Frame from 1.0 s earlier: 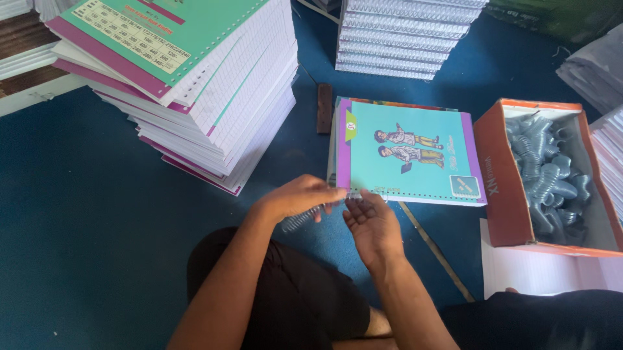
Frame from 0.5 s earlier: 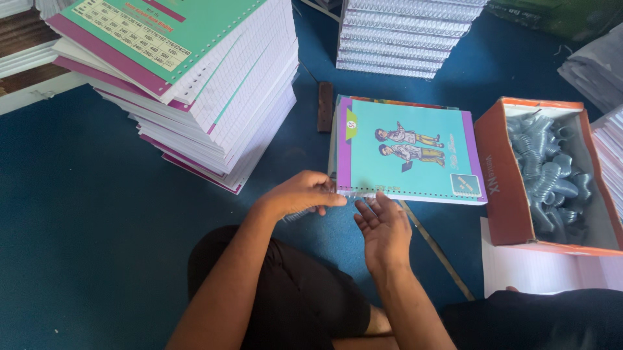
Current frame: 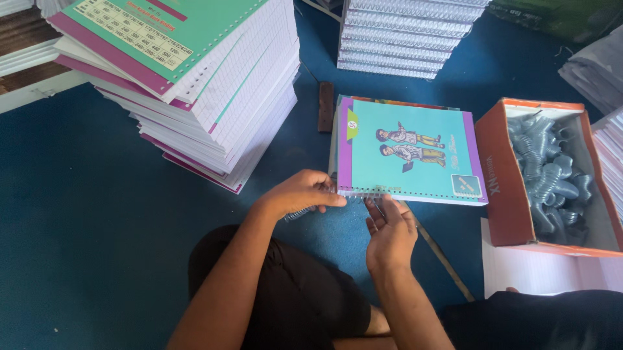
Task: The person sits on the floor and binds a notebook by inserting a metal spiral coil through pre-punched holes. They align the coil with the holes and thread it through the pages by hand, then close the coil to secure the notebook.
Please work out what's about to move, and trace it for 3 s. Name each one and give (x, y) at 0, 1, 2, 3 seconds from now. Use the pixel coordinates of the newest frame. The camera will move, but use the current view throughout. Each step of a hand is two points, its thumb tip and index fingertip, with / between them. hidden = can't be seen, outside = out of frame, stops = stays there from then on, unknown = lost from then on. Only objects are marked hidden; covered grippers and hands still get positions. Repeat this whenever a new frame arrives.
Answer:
left hand: (344, 202)/(337, 198) (343, 184)/(329, 200) (345, 200)/(336, 195) (343, 185)/(339, 196)
right hand: (390, 198)/(391, 200) (379, 189)/(371, 187) (374, 184)/(362, 194) (392, 203)/(389, 205)

